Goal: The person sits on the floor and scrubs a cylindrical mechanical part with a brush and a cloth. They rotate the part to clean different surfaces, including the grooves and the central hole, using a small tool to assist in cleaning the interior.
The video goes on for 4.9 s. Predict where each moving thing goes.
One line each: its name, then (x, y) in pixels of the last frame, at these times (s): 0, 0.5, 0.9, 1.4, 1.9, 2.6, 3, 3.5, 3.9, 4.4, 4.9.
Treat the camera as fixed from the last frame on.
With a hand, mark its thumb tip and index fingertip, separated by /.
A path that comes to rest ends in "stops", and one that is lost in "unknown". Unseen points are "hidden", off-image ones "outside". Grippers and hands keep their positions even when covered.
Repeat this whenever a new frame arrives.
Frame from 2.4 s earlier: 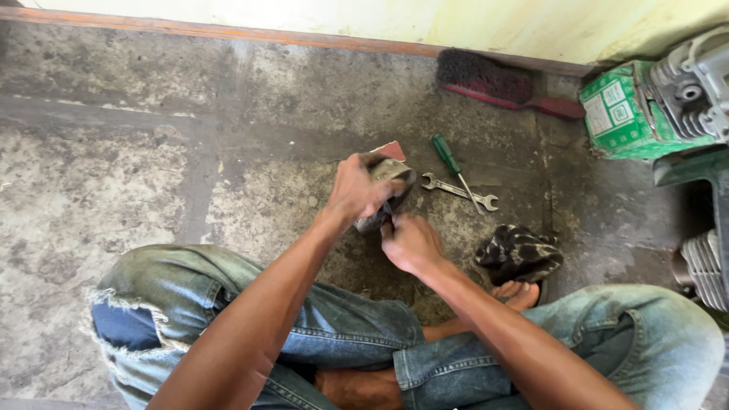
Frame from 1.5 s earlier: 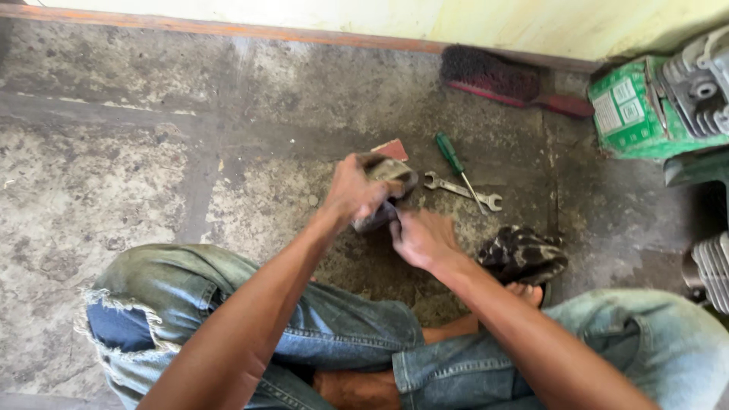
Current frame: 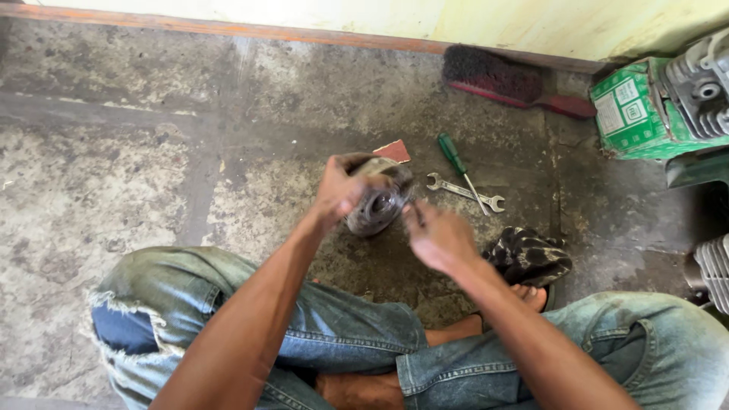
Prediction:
small flat metal scraper blade: (409, 206) (388, 198) (380, 205) hidden hidden (376, 213) (389, 204) (385, 204) (382, 205) (383, 209) (386, 214)
left hand: (385, 188)/(378, 160) (369, 183)/(368, 149) (372, 182)/(368, 155) (381, 185)/(370, 154) (383, 184)/(371, 155) (381, 186)/(372, 157) (382, 189)/(372, 159) (382, 188)/(370, 157) (378, 185)/(368, 156) (387, 189)/(375, 157) (385, 195)/(379, 160)
right hand: (407, 212)/(420, 208) (398, 206)/(400, 199) (393, 224)/(394, 215) (396, 217)/(399, 195) (385, 233)/(390, 228) (381, 237)/(383, 214) (396, 223)/(402, 213) (390, 230)/(395, 222) (393, 223)/(394, 214) (388, 231)/(392, 220) (390, 233)/(396, 220)

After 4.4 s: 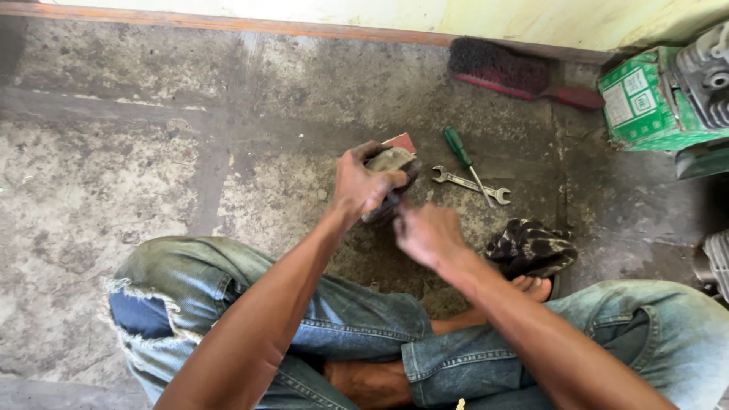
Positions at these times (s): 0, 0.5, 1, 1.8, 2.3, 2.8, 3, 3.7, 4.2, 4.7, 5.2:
round finned metal cylinder head: (390, 182) (390, 185) (386, 183) (373, 179) (376, 188) (379, 178) stops
small flat metal scraper blade: (395, 199) (398, 204) (399, 196) (396, 183) (391, 189) (384, 192) (392, 188) (391, 193) (396, 189) (390, 196) (397, 191)
left hand: (400, 178)/(387, 147) (398, 184)/(392, 150) (395, 188)/(386, 147) (374, 167)/(376, 127) (385, 182)/(389, 151) (400, 166)/(391, 141) (399, 164)/(391, 141) (398, 173)/(391, 150) stops
right hand: (400, 221)/(404, 211) (402, 223)/(408, 210) (404, 214)/(409, 205) (403, 195)/(411, 193) (403, 204)/(405, 192) (387, 209)/(389, 203) (400, 208)/(403, 199) (395, 210)/(398, 202) (404, 206)/(408, 191) (388, 209)/(381, 204) (407, 209)/(410, 205)

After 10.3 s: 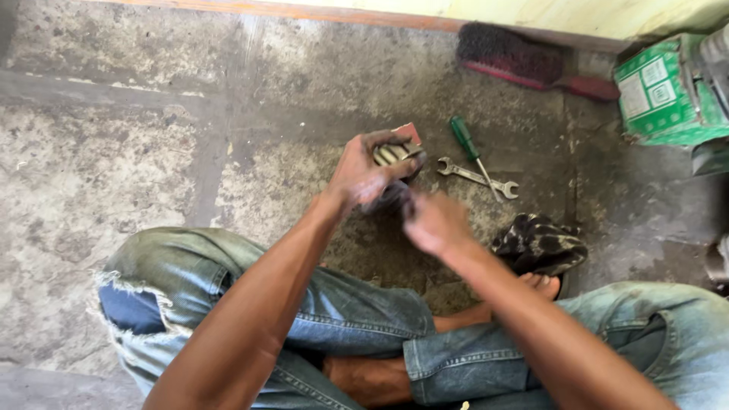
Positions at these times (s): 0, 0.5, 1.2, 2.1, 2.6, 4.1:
small flat metal scraper blade: (404, 192) (449, 173) (422, 162) (409, 180) (410, 172) (411, 175)
left hand: (413, 169)/(401, 142) (390, 145)/(390, 116) (357, 133)/(385, 138) (373, 159)/(394, 142) (372, 156)/(387, 132) (371, 159)/(391, 135)
right hand: (408, 212)/(410, 205) (438, 175)/(449, 184) (415, 172)/(415, 154) (396, 194)/(397, 191) (402, 178)/(403, 172) (405, 183)/(411, 178)

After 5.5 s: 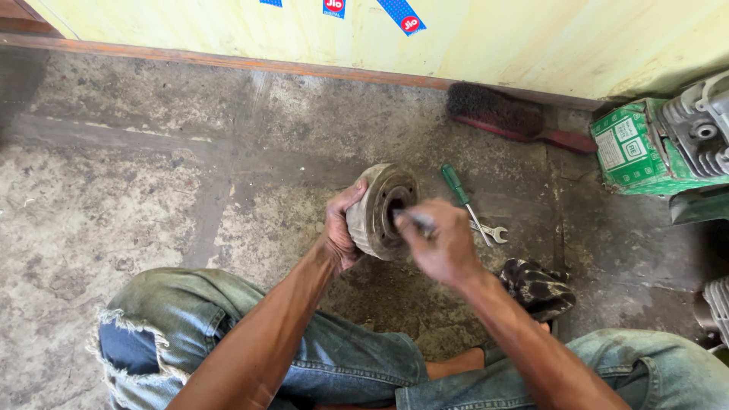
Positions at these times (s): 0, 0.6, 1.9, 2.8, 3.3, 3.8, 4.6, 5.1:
small flat metal scraper blade: (413, 219) (414, 223) (414, 223) (421, 215) (423, 213) (427, 215) (428, 227) (430, 215)
left hand: (360, 183)/(392, 185) (364, 186)/(393, 187) (368, 179)/(393, 186) (355, 166)/(414, 194) (356, 166)/(416, 210) (359, 175)/(416, 195) (353, 172)/(409, 184) (363, 180)/(411, 197)
right hand: (398, 223)/(400, 224) (396, 223)/(397, 223) (401, 228)/(402, 227) (416, 226)/(415, 213) (414, 223)/(412, 211) (411, 220)/(409, 212) (401, 228)/(405, 221) (414, 206)/(415, 205)

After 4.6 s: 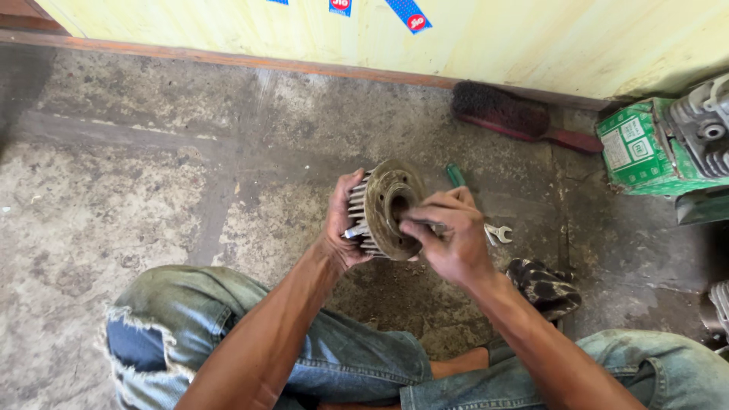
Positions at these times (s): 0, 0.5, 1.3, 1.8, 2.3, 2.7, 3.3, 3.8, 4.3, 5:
round finned metal cylinder head: (386, 211) (393, 216) (391, 216) (393, 214) (391, 216) (392, 218) (387, 213) (399, 204) (391, 212) (389, 209)
small flat metal scraper blade: (431, 225) (433, 214) (421, 217) (419, 224) (416, 231) (437, 219) (442, 200) (436, 206) (426, 220) (421, 217)
left hand: (357, 170)/(411, 183) (366, 178)/(412, 196) (369, 177)/(409, 194) (372, 172)/(411, 190) (374, 174)/(410, 188) (375, 183)/(403, 178) (353, 159)/(422, 193) (372, 181)/(409, 208) (364, 174)/(410, 185) (359, 176)/(405, 182)
right hand: (403, 226)/(407, 220) (416, 205)/(417, 203) (420, 209)/(416, 213) (426, 218)/(415, 220) (423, 231)/(413, 233) (417, 229)/(421, 227) (433, 205)/(431, 201) (421, 211)/(422, 205) (406, 224)/(407, 230) (407, 216)/(412, 211)

